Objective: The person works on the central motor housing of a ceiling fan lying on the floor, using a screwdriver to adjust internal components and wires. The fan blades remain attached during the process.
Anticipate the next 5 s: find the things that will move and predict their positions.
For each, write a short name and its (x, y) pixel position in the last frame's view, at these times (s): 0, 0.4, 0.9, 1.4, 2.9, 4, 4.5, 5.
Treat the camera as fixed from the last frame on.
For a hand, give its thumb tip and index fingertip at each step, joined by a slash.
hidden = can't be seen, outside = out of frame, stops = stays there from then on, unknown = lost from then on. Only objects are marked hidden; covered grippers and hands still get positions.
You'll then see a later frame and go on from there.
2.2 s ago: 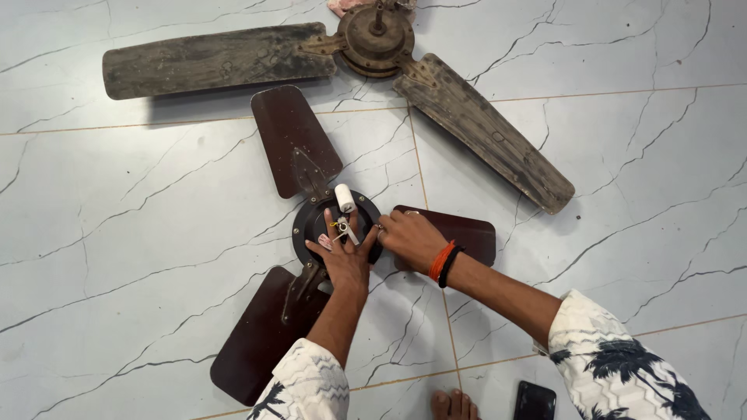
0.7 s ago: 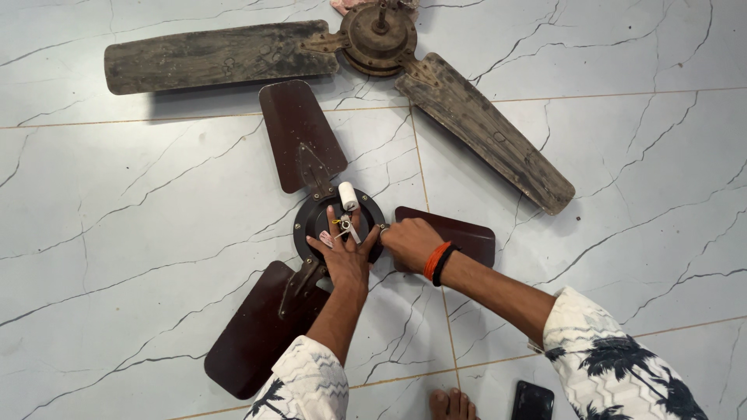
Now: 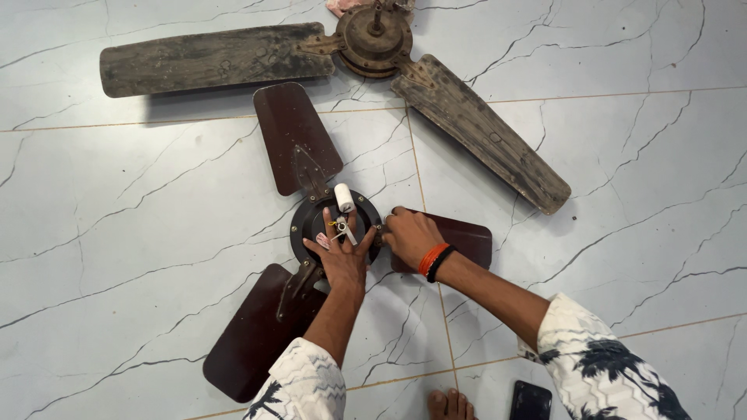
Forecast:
right hand: (386, 237)/(394, 232) (394, 243)/(378, 229) (397, 244)/(394, 240) (396, 248)/(386, 236) (391, 235)/(402, 234) (391, 232)/(392, 226) (397, 231)/(395, 226) (407, 235)/(391, 234)

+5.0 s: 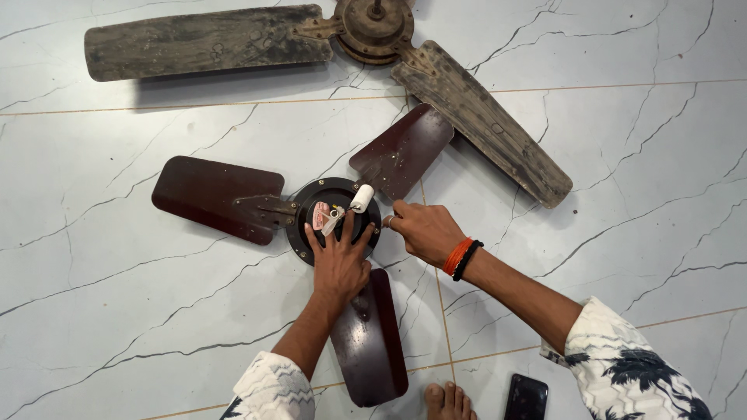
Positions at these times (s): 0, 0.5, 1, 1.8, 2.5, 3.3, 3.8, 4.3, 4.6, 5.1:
right hand: (406, 226)/(389, 225) (387, 231)/(395, 227) (398, 230)/(385, 222) (388, 228)/(395, 218) (395, 231)/(377, 221) (384, 233)/(388, 222) (387, 237)/(382, 218) (401, 233)/(377, 224) (387, 234)/(395, 232) (392, 233)/(388, 231)

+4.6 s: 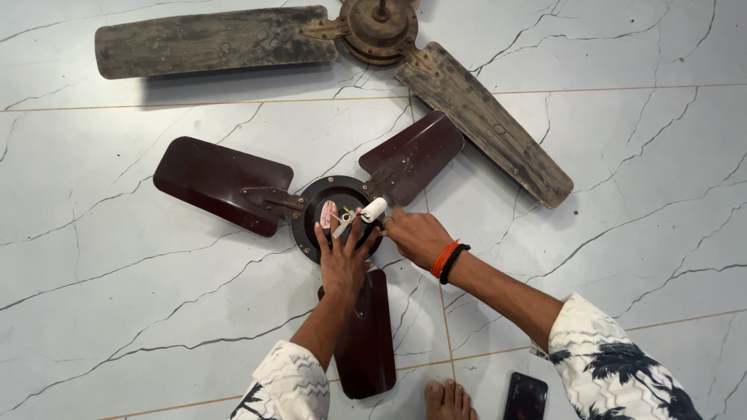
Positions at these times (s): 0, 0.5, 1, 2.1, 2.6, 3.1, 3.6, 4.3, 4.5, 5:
right hand: (391, 233)/(399, 231) (396, 232)/(392, 230) (391, 235)/(397, 230) (385, 237)/(391, 229) (393, 233)/(392, 227) (395, 238)/(394, 237) (390, 238)/(400, 228) (407, 226)/(393, 222) (406, 229)/(392, 227) (385, 234)/(402, 234)

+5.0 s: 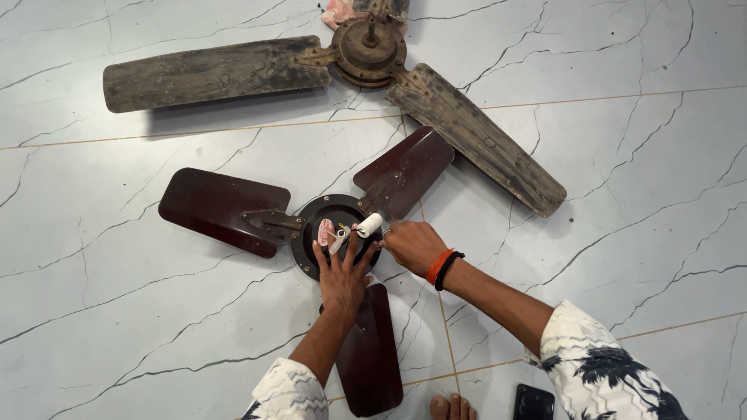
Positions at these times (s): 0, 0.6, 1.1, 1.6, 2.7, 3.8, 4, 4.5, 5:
right hand: (384, 247)/(400, 247) (388, 250)/(385, 243) (388, 246)/(388, 245) (399, 245)/(396, 246) (397, 255)/(391, 254) (401, 241)/(382, 233) (400, 241)/(392, 237) (383, 245)/(400, 241) (387, 244)/(384, 232)

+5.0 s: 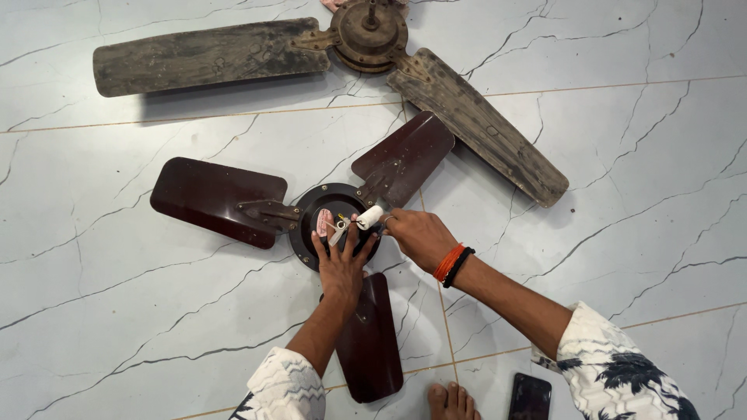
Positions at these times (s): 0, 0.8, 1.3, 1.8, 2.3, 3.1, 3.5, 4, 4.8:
right hand: (387, 233)/(383, 221) (394, 240)/(391, 236) (381, 235)/(401, 235) (399, 233)/(398, 235) (395, 234)/(387, 233) (392, 235)/(387, 232) (386, 237)/(383, 230) (378, 238)/(390, 237) (387, 230)/(385, 228)

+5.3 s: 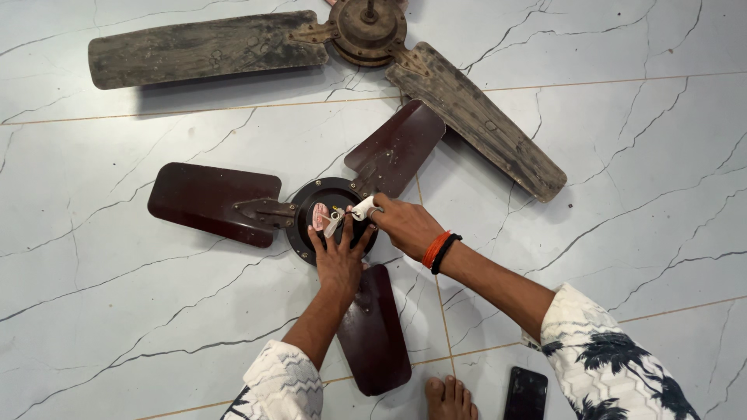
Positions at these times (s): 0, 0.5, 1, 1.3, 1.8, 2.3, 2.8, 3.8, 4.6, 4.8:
left hand: (366, 268)/(371, 226) (365, 267)/(373, 225) (365, 268)/(372, 226) (364, 267)/(372, 225) (366, 268)/(373, 226) (364, 268)/(370, 228) (364, 268)/(372, 226) (341, 246)/(354, 219) (336, 247)/(352, 224) (335, 245)/(355, 223)
right hand: (389, 219)/(373, 214) (385, 221)/(384, 216) (391, 218)/(386, 216) (378, 228)/(391, 225) (376, 225)/(388, 220) (374, 231)/(385, 228) (374, 220)/(393, 223) (375, 232)/(380, 228) (387, 221)/(387, 215) (381, 228)/(386, 221)

